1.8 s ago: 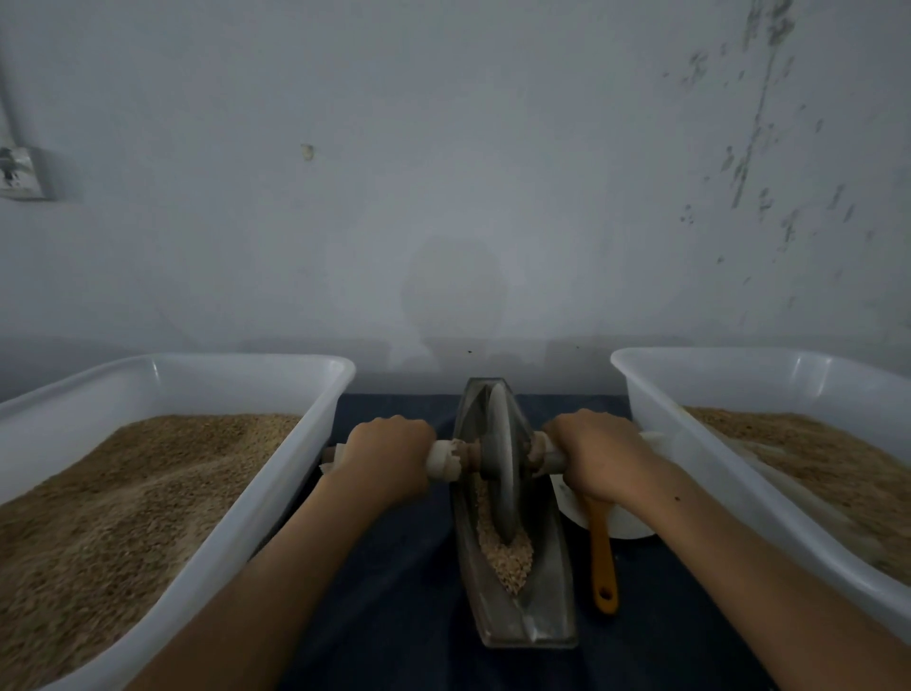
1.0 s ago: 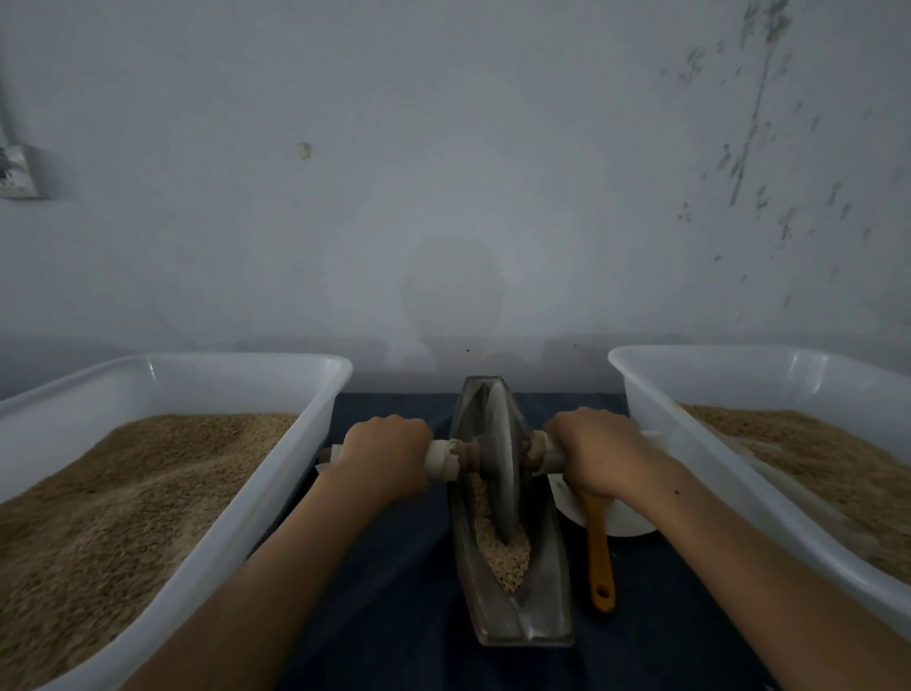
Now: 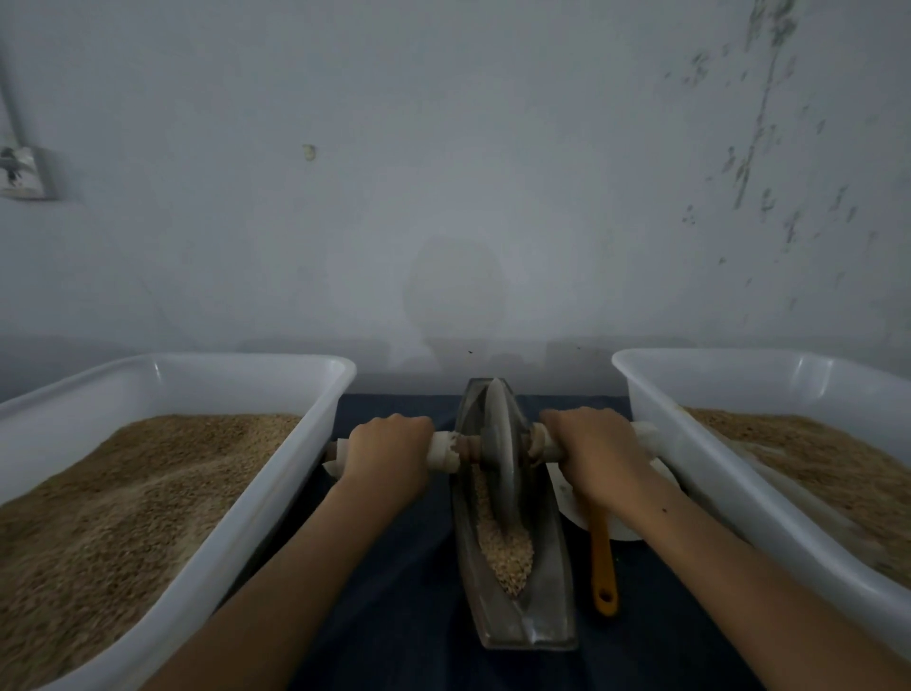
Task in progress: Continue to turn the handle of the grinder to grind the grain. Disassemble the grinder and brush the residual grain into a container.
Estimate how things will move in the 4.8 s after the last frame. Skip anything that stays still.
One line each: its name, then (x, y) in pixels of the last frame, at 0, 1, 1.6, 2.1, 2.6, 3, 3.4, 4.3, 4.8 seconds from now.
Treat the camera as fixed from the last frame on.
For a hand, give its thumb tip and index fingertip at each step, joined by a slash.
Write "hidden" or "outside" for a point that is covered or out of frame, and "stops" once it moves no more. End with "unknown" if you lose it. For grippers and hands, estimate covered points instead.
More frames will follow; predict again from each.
metal grinding wheel with white handles: (500, 447) (494, 446) (499, 454) (500, 459) (503, 448) (503, 463) (499, 442) (497, 444) (483, 389)
left hand: (421, 454)/(422, 436) (422, 450)/(422, 435) (420, 470)/(416, 452) (417, 489)/(414, 459) (423, 448)/(422, 430) (417, 489)/(414, 460) (422, 444)/(421, 426) (430, 485)/(424, 470) (449, 469)/(441, 463)
right hand: (561, 448)/(543, 438) (561, 442)/(545, 434) (564, 448)/(547, 442) (567, 458)/(552, 449) (565, 447)/(550, 444) (570, 470)/(558, 460) (562, 438)/(548, 432) (569, 417)/(554, 426) (553, 336)/(523, 305)

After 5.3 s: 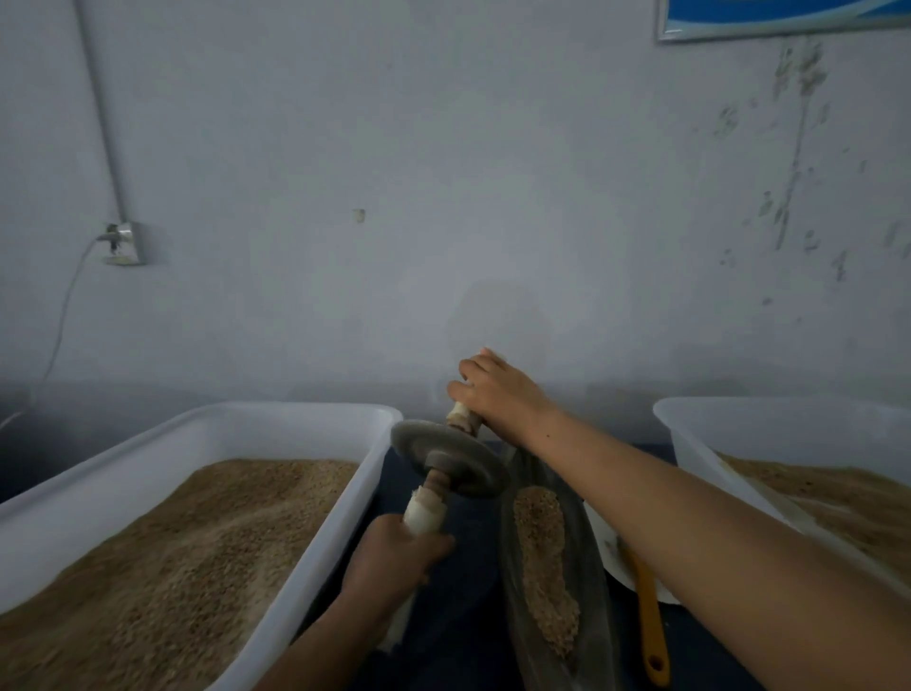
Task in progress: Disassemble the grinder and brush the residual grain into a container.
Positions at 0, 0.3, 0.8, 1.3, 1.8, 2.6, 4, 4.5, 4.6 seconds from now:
metal grinding wheel with white handles: (450, 456) (441, 468) (440, 466) (441, 473) (440, 478) (424, 474) stops
boat-shaped metal grinder trough: (548, 566) (548, 566) (548, 566) (548, 566) (548, 566) (548, 563) (542, 498) (517, 466) (497, 451)
orange-handled brush: (645, 591) (645, 591) (645, 591) (645, 591) (645, 591) (645, 591) (648, 596) (623, 479) (596, 459)
left hand: (450, 537)/(430, 535) (443, 539)/(420, 542) (452, 530)/(437, 547) (455, 537)/(446, 549) (452, 532)/(395, 513) (531, 538)/(545, 550) (517, 491)/(540, 488) (489, 467)/(515, 460) (468, 446)/(496, 439)
right hand: (476, 392)/(454, 382) (468, 409)/(446, 401) (539, 447)/(559, 429) (546, 460)/(555, 470) (549, 464)/(558, 475) (558, 475)/(559, 490) (614, 555)/(644, 474) (585, 454)/(581, 457) (547, 421)/(553, 435)

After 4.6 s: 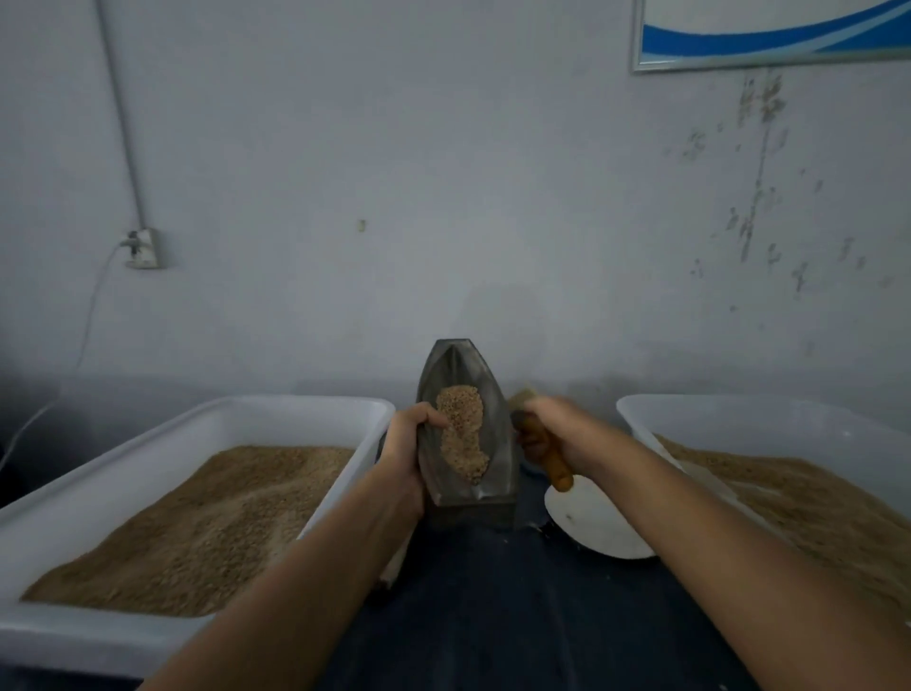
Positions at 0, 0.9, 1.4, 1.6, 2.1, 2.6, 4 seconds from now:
boat-shaped metal grinder trough: (464, 430) (248, 430) (246, 437) (254, 447) (257, 447) (266, 437) (251, 422)
orange-handled brush: (542, 439) (323, 418) (319, 377) (326, 373) (314, 381) (314, 399) (302, 425)
left hand: (446, 429)/(469, 424) (238, 424)/(255, 421) (241, 435)/(262, 429) (247, 444)/(268, 441) (249, 443)/(265, 431) (259, 401)/(261, 393) (252, 409)/(234, 375)
right hand: (515, 412)/(518, 423) (314, 410)/(333, 379) (318, 405)/(305, 390) (315, 365)/(312, 389) (327, 370)/(317, 380) (320, 388)/(305, 402) (308, 410)/(287, 433)

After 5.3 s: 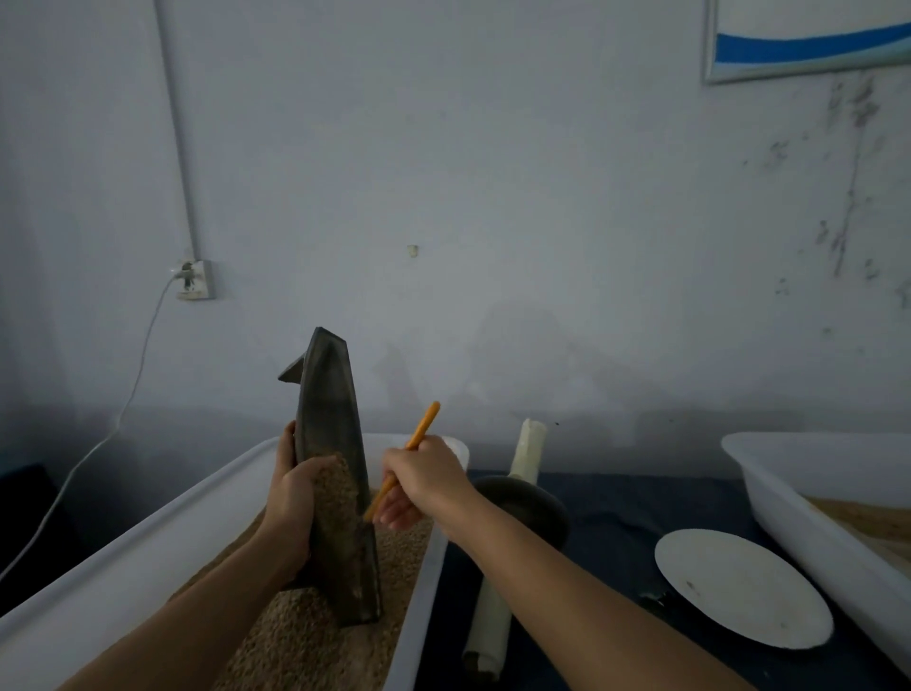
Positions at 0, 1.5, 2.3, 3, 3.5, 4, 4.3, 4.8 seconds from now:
boat-shaped metal grinder trough: (336, 477) (348, 480) (348, 481) (349, 477) (355, 480) (352, 473) (343, 465) (333, 451)
orange-handled brush: (397, 470) (390, 451) (390, 449) (397, 457) (395, 461) (402, 465) (403, 472) (395, 459)
left hand: (332, 457)/(309, 415) (349, 455)/(331, 411) (347, 451)/(333, 410) (342, 447)/(325, 406) (349, 445)/(339, 408) (346, 442)/(331, 403) (339, 437)/(320, 395) (330, 428)/(310, 382)
right hand: (383, 462)/(380, 482) (388, 437)/(376, 452) (384, 434)/(378, 447) (395, 429)/(392, 462) (396, 445)/(380, 462) (403, 435)/(394, 462) (410, 441)/(398, 467) (399, 438)/(385, 457)

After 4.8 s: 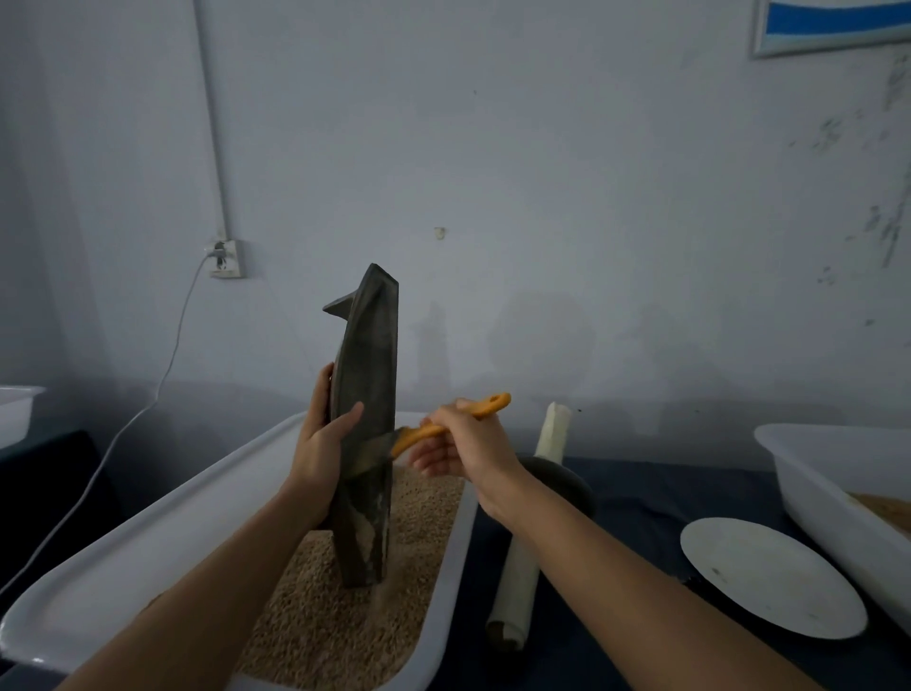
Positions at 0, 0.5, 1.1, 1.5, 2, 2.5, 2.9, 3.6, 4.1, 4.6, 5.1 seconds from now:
boat-shaped metal grinder trough: (364, 425) (356, 413) (353, 414) (356, 413) (357, 412) (340, 409) (332, 407) (351, 415) (345, 406) (368, 422) (389, 421)
orange-handled brush: (426, 433) (414, 451) (432, 462) (431, 461) (437, 450) (468, 484) (456, 470) (414, 460) (453, 451) (441, 407) (433, 408)
left hand: (361, 402)/(343, 357) (348, 396)/(328, 352) (348, 398)/(323, 355) (350, 398)/(323, 354) (349, 399)/(323, 354) (333, 395)/(300, 357) (324, 395)/(296, 357) (339, 393)/(317, 356) (338, 393)/(307, 350) (347, 393)/(352, 396) (364, 381)/(397, 414)
right hand: (430, 413)/(416, 430) (413, 434)/(399, 451) (432, 437)/(422, 465) (437, 419)/(423, 457) (453, 418)/(433, 448) (485, 443)/(469, 483) (474, 434)/(457, 474) (417, 429)/(403, 465) (464, 413)/(449, 448) (494, 396)/(441, 403) (466, 388)/(427, 397)

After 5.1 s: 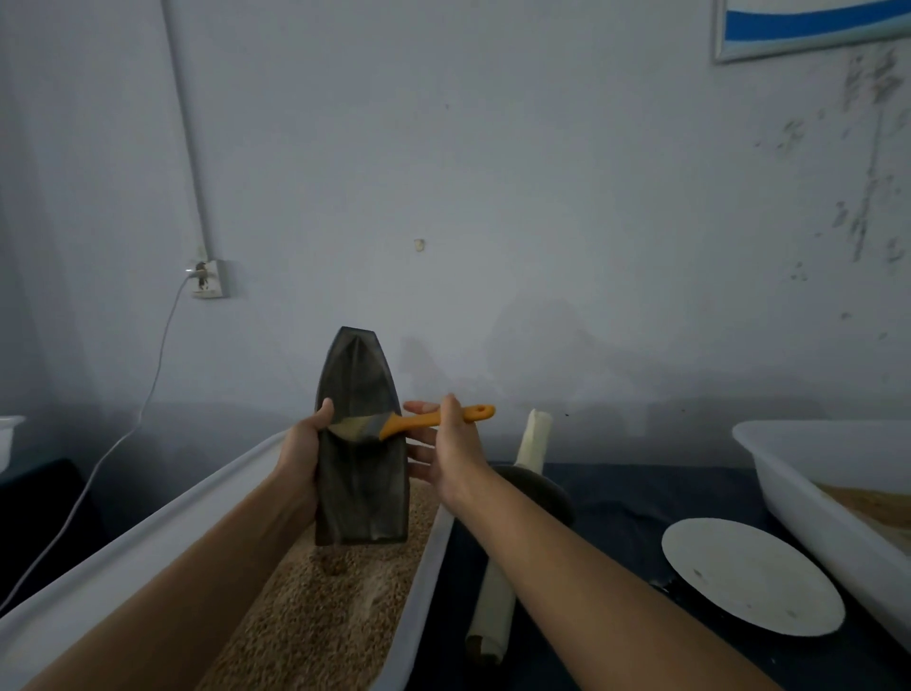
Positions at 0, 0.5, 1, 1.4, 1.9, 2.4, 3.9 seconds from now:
boat-shaped metal grinder trough: (362, 437) (563, 442) (688, 594) (656, 629) (642, 631) (640, 626) (653, 613)
orange-handled brush: (407, 422) (628, 413) (766, 572) (731, 610) (715, 608) (739, 587) (794, 643)
left hand: (336, 398)/(370, 430) (541, 402)/(574, 429) (668, 540)/(689, 568) (620, 572)/(646, 597) (603, 579)/(613, 581) (598, 577)/(598, 560) (596, 569)/(585, 539)
right hand: (439, 400)/(400, 411) (610, 399)/(582, 400) (742, 546)/(718, 543) (702, 580)/(683, 582) (696, 577)/(664, 589) (736, 544)/(706, 575) (834, 675)/(763, 620)

